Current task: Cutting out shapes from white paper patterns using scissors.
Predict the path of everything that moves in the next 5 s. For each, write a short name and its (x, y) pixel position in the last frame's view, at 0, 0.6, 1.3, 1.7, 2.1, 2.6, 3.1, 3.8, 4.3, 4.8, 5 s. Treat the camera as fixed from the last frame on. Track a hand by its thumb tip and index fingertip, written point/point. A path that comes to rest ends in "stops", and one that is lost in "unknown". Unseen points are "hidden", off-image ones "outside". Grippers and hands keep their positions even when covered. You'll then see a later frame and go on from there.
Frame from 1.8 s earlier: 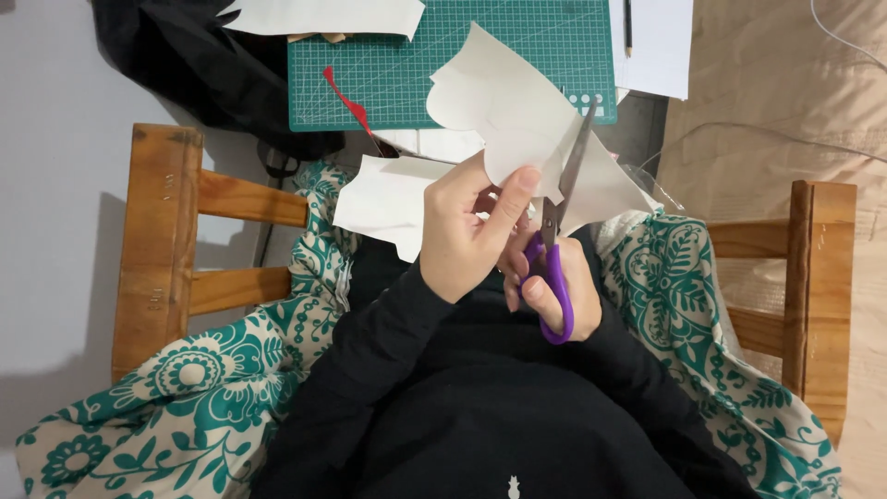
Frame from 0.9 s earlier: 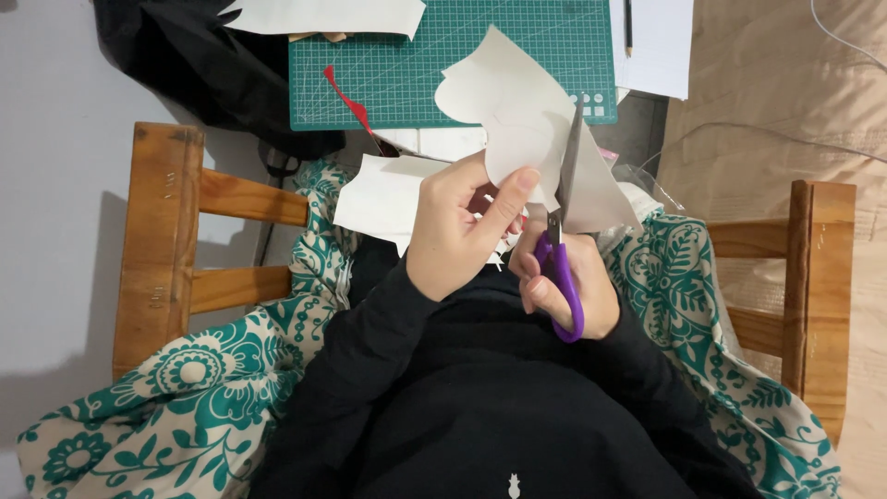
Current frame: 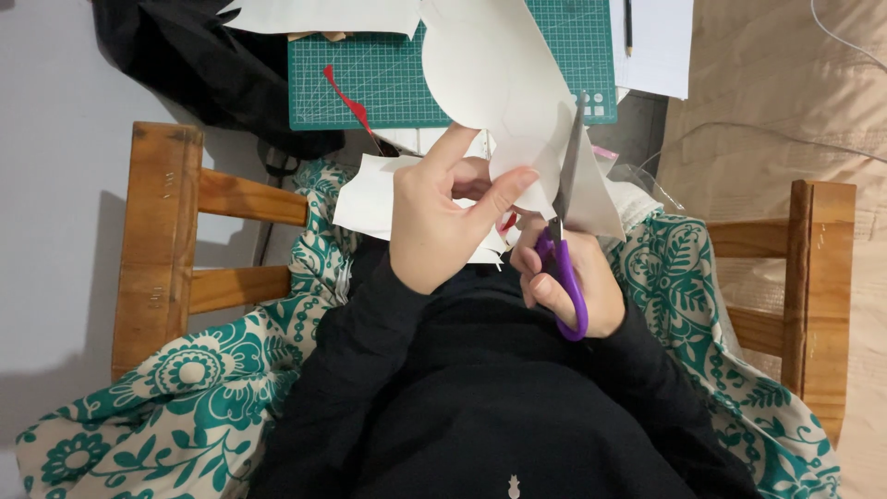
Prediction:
white paper pattern with rounded lobes: (524, 111) (536, 112) (537, 112) (542, 113) (539, 113) (545, 116) (550, 117) (553, 119) (564, 136) (566, 141) (574, 155)
left hand: (522, 175)/(495, 111) (536, 181)/(511, 104) (537, 179)/(514, 113) (539, 181)/(520, 126) (534, 179)/(519, 105) (531, 171)/(511, 84) (534, 182)/(521, 99) (534, 188)/(525, 99) (534, 190)/(531, 102) (532, 194)/(533, 97) (540, 208)/(543, 111)
right hand: (534, 283)/(533, 273) (539, 285)/(538, 271) (532, 283)/(548, 285) (541, 288)/(542, 274) (540, 283)/(546, 280) (536, 284)/(552, 286) (540, 287)/(550, 276) (542, 292)/(563, 283) (547, 294)/(560, 278) (547, 299)/(571, 285) (555, 306)/(562, 281)

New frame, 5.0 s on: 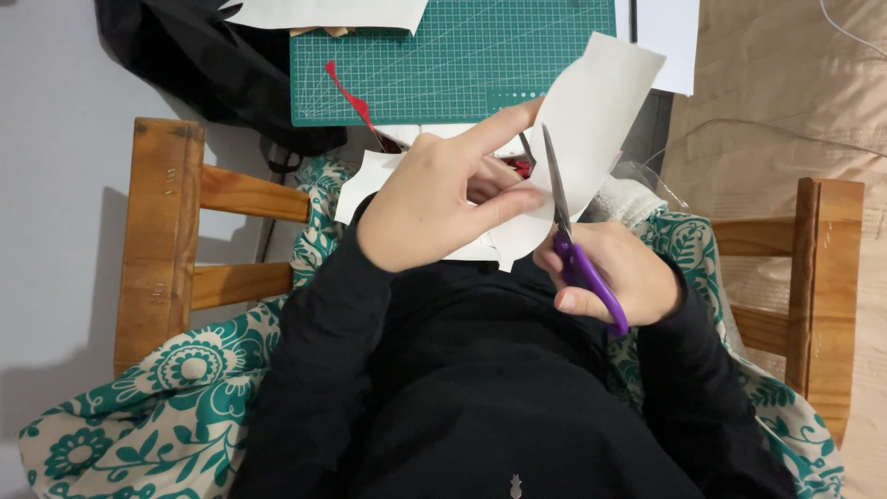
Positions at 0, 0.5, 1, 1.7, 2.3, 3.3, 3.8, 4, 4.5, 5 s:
purple-handled scissors: (564, 233) (564, 235) (562, 235) (561, 238) (557, 231) (550, 226) (546, 222) stops
white paper pattern with rounded lobes: (575, 150) (569, 153) (571, 160) (570, 163) (569, 153) (553, 159) (549, 156) (547, 156) (552, 161) (554, 162)
left hand: (541, 204)/(545, 106) (539, 207)/(548, 102) (539, 205)/(555, 98) (538, 211)/(558, 106) (542, 190)/(521, 102) (534, 183)/(521, 183) (535, 182)/(516, 189) (530, 183)/(510, 192) (533, 188)/(514, 199) (535, 189)/(515, 188)
right hand: (556, 303)/(563, 278) (549, 298)/(572, 282) (557, 303)/(566, 279) (546, 301)/(573, 280) (537, 289)/(555, 279) (496, 271)/(522, 268) (501, 270)/(524, 271) (507, 267)/(529, 278) (507, 271)/(530, 276) (504, 271)/(523, 278)

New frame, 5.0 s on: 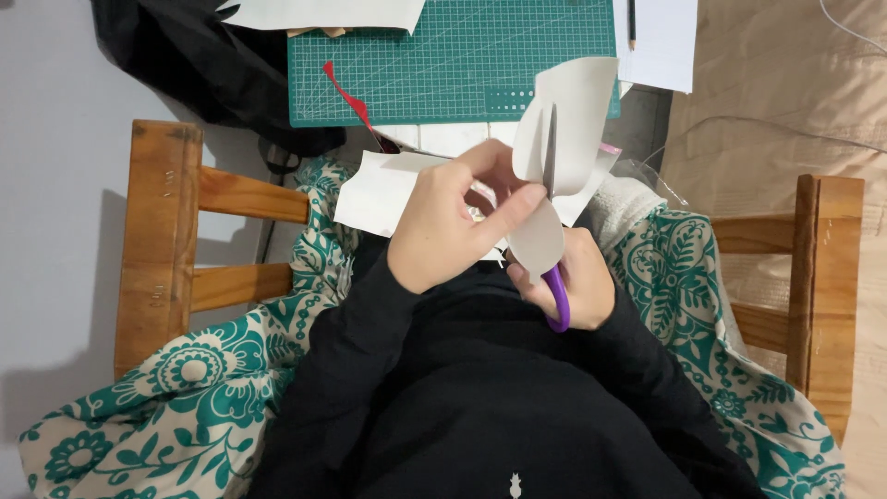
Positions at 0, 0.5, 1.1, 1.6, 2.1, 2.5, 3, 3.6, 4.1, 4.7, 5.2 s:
white paper pattern with rounded lobes: (557, 161) (555, 155) (561, 159) (561, 158) (561, 159) (556, 156) (556, 168) (552, 167) (553, 187) stops
left hand: (538, 187)/(518, 187) (537, 169)/(541, 164) (547, 174)/(544, 180) (544, 168)/(544, 175) (543, 169)/(544, 178) (544, 173)/(544, 165) (541, 182)/(548, 164) (540, 180)/(536, 188) (535, 178)/(532, 196) (538, 172)/(527, 201) (544, 169)/(532, 207)
right hand: (508, 270)/(526, 277) (507, 268)/(521, 267) (506, 264)/(508, 255) (509, 262)/(510, 262) (513, 260)/(523, 255) (511, 262)/(527, 266) (512, 265)/(526, 258) (513, 266)/(529, 281) (512, 257)/(528, 260) (537, 289)/(536, 261) (520, 263)/(526, 246)

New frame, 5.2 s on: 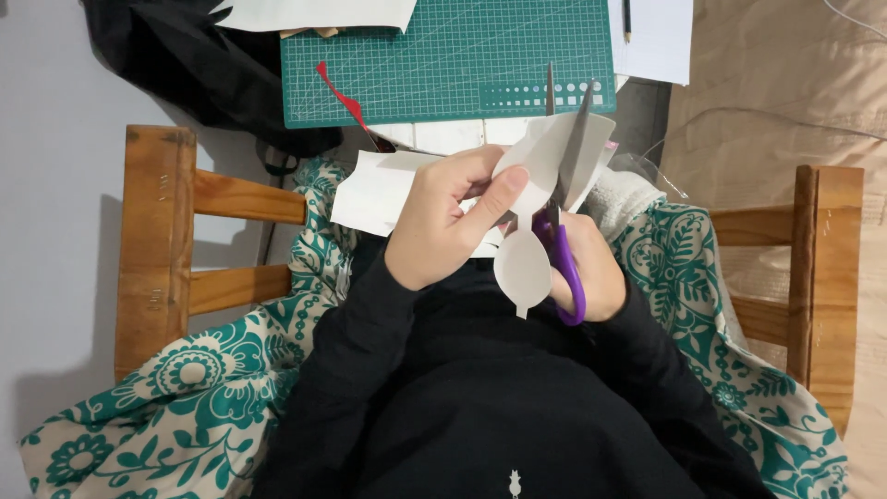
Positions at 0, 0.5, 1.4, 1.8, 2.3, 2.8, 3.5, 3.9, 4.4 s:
left hand: (532, 170)/(522, 208) (519, 168)/(514, 204) (524, 165)/(508, 204) (517, 162)/(500, 206) (523, 170)/(505, 211) (517, 172)/(498, 211) (525, 168)/(520, 202) (529, 171)/(525, 205) (526, 172)/(517, 209)
right hand: (513, 264)/(519, 246) (517, 264)/(535, 259) (517, 266)/(531, 259) (519, 267)/(541, 272) (521, 265)/(540, 257) (530, 269)/(552, 266) (534, 275)/(555, 271) (534, 278)/(553, 265) (536, 275)/(561, 271)

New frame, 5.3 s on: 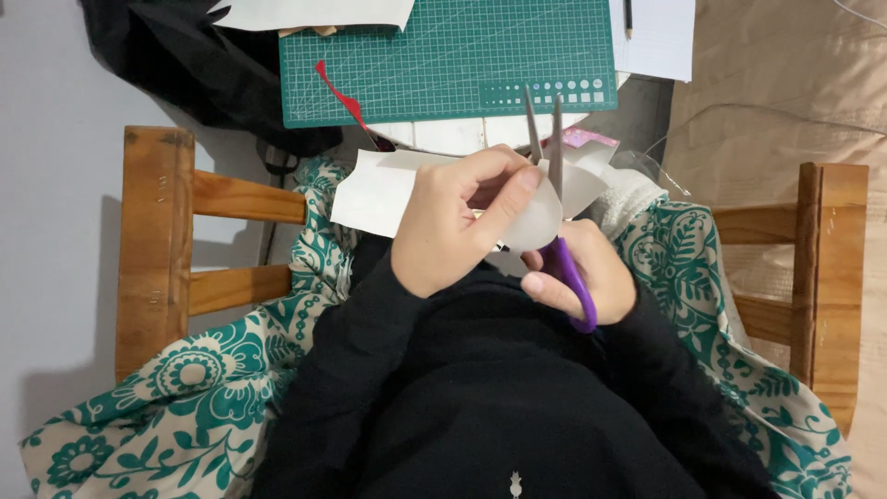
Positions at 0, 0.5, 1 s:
right hand: (525, 282)/(539, 275) (515, 278)/(501, 251) (507, 264)/(508, 252)

